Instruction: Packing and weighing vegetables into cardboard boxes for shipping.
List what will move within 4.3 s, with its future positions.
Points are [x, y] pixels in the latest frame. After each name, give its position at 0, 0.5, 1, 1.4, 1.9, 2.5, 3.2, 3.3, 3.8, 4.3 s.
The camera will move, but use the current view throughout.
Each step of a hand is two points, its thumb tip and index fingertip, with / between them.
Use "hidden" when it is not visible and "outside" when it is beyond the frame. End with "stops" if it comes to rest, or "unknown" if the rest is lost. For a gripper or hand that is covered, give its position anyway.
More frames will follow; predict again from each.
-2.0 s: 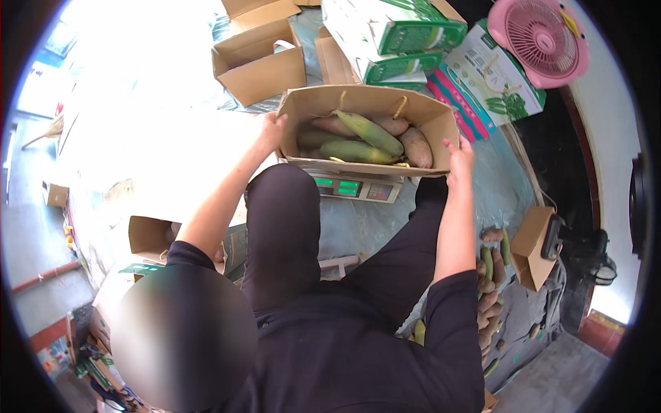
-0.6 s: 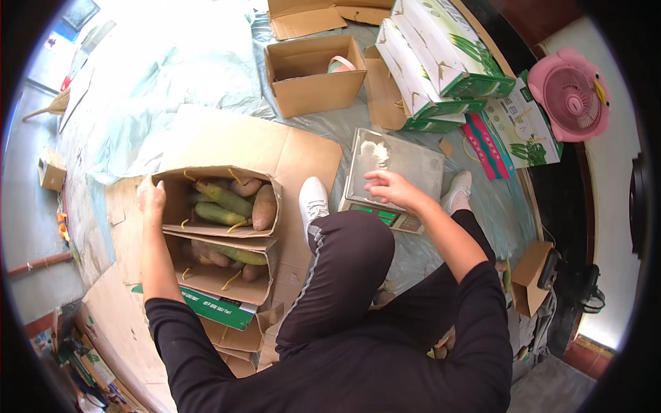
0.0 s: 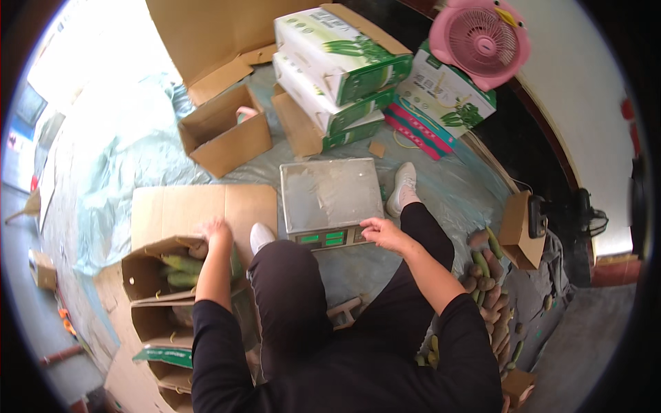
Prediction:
green and white gift box with yellow handles: [341, 50] [341, 50] [341, 50] [346, 55] [341, 53] [340, 59] [369, 127] [364, 164] [366, 191] [361, 176]
left hand: [223, 227]/[220, 224] [227, 252]/[225, 251] [319, 122]/[322, 107] [395, 91]/[401, 82] [397, 84]/[395, 77] [389, 86]/[388, 83] [324, 186]/[327, 185] [326, 226]/[333, 223] [278, 228]/[294, 208] [325, 227]/[341, 189]
right hand: [364, 235]/[361, 225] [362, 238]/[357, 227] [356, 221]/[350, 207] [365, 221]/[360, 206] [369, 224]/[364, 209] [365, 223]/[360, 208] [430, 175]/[402, 173] [437, 181]/[407, 179] [390, 219]/[393, 213] [392, 228]/[395, 212]

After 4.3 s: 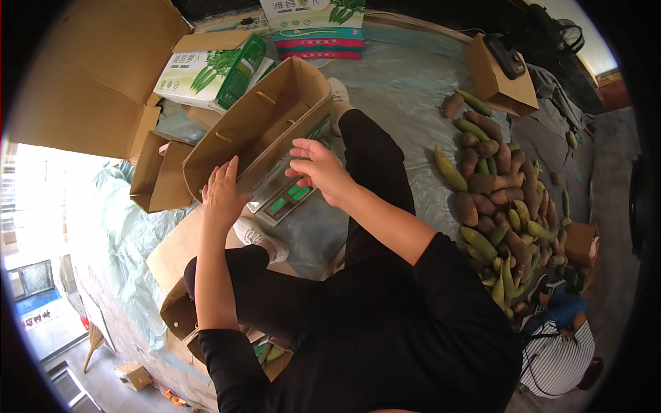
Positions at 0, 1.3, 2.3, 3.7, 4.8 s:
green radish: hidden hidden [506, 276] [499, 232] hidden
left hand: [248, 197]/[237, 159] [183, 350]/[60, 291] [237, 179]/[233, 149] [241, 196]/[232, 170] [239, 197]/[240, 187]
right hand: [297, 161]/[301, 142] [414, 212]/[413, 208] [415, 238]/[414, 235] [493, 238]/[490, 238] [214, 163]/[211, 167]

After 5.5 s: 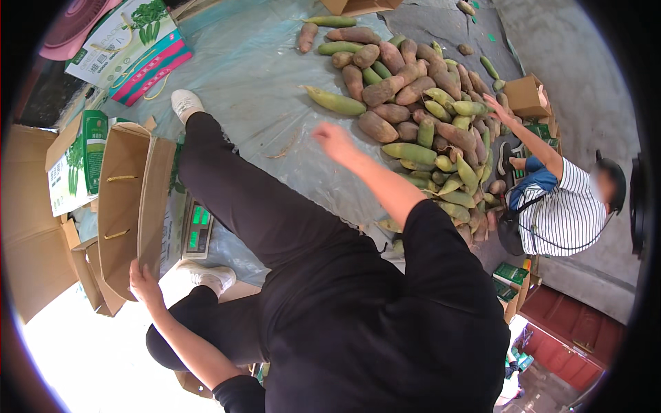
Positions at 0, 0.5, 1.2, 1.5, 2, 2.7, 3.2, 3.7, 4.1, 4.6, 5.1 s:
green radish with thin root: hidden hidden hidden [424, 157] [237, 87] [152, 193] [152, 188] [152, 183] stops
left hand: [142, 271]/[136, 264] [138, 277]/[131, 271] [147, 275]/[139, 269] [154, 275]/[149, 267] [157, 275]/[155, 263] [153, 272]/[150, 260] [147, 274]/[141, 264] [147, 279]/[141, 271] [149, 283]/[144, 275] [146, 283]/[142, 273] [148, 275]/[145, 266]
right hand: [314, 139]/[311, 136] [440, 151]/[443, 146] [446, 155]/[446, 154] [426, 130]/[424, 126] [198, 58]/[196, 52] [113, 191]/[110, 192] [203, 115]/[198, 111] [304, 115]/[300, 112] [293, 98]/[295, 88] [292, 108]/[295, 109] [320, 84]/[315, 89]

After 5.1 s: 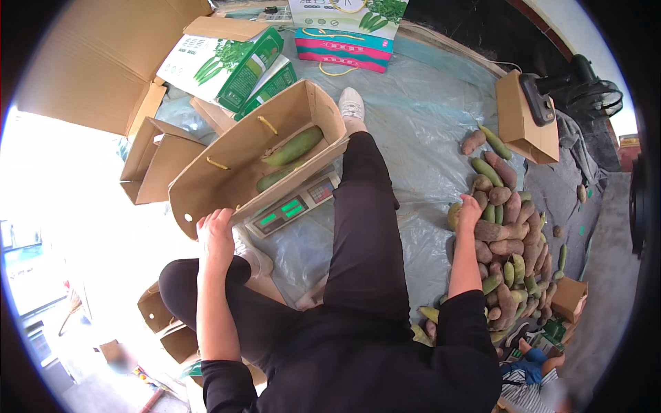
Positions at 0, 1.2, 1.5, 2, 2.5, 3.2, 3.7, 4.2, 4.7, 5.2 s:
long yellow-green radish: [454, 215] [249, 169] stops
curved pale green radish: hidden hidden [410, 274] [410, 274] [414, 255] [409, 257] [441, 192] [279, 136] [255, 182] [255, 182]
left hand: [227, 223]/[232, 213] [232, 215]/[236, 206] [227, 214]/[228, 202] [222, 213]/[221, 201] [219, 215]/[220, 201] [229, 222]/[233, 214] [228, 220]/[235, 212] [229, 218]/[235, 210] [228, 218]/[229, 206] [222, 219]/[223, 207]
right hand: [464, 197]/[458, 196] [258, 134]/[252, 132] [365, 125]/[354, 118] [399, 218]/[396, 215] [402, 255]/[406, 248] [401, 264]/[409, 250] [441, 199]/[460, 183] [286, 154]/[302, 119] [422, 186]/[426, 181] [418, 264]/[434, 254]

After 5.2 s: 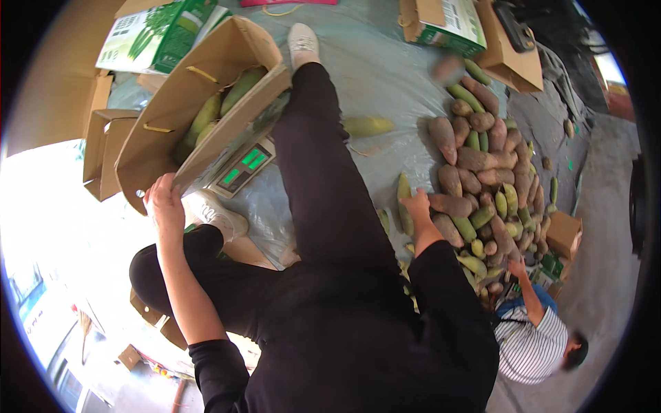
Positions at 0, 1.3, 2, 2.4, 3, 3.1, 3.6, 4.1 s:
green and white gift box with yellow handles: [202, 114] [194, 118] [196, 117] [202, 112] [200, 111] [201, 110] [195, 118] [190, 120]
tapered green radish: [405, 202] [393, 44] [226, 101] stops
reddish-brown radish: hidden hidden [371, 132] [371, 132] [370, 135] [367, 130] [383, 130] [396, 131]
left hand: [178, 188]/[175, 175] [185, 192]/[190, 180] [186, 189]/[185, 177] [187, 186]/[184, 175] [187, 184]/[185, 174] [189, 184]/[187, 174] [189, 185]/[187, 178] [188, 186]/[178, 168]
right hand: [403, 200]/[419, 189] [374, 72]/[397, 32] [309, 74]/[308, 50] [371, 164]/[373, 157] [362, 155]/[363, 138] [363, 145]/[364, 128] [352, 144]/[355, 134] [387, 136]/[400, 120]

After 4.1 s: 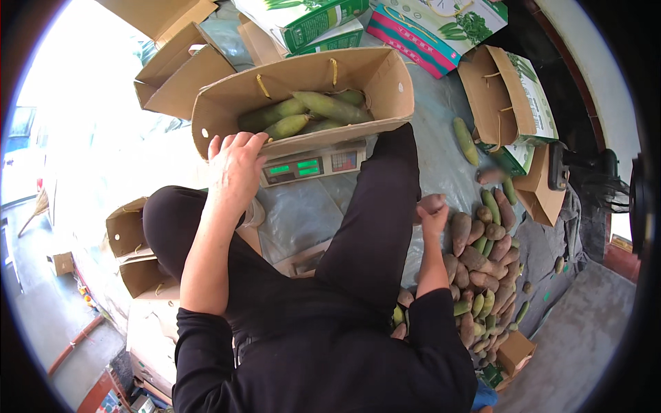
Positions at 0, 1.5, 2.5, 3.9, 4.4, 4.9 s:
green and white gift box with yellow handles: [303, 103] [304, 104] [316, 109] [307, 102] stops
reddish-brown radish: [430, 206] [270, 106] stops
large green radish: hidden hidden [392, 278] [486, 178] [366, 82] [345, 117]
left hand: [261, 158]/[263, 135] [263, 152]/[266, 130] [246, 146]/[253, 125] [256, 155]/[260, 133] stops
right hand: [420, 207]/[436, 199] [430, 196]/[434, 191] [409, 229]/[414, 226] [478, 185]/[502, 181] [410, 91]/[434, 79] [420, 189]/[424, 185]

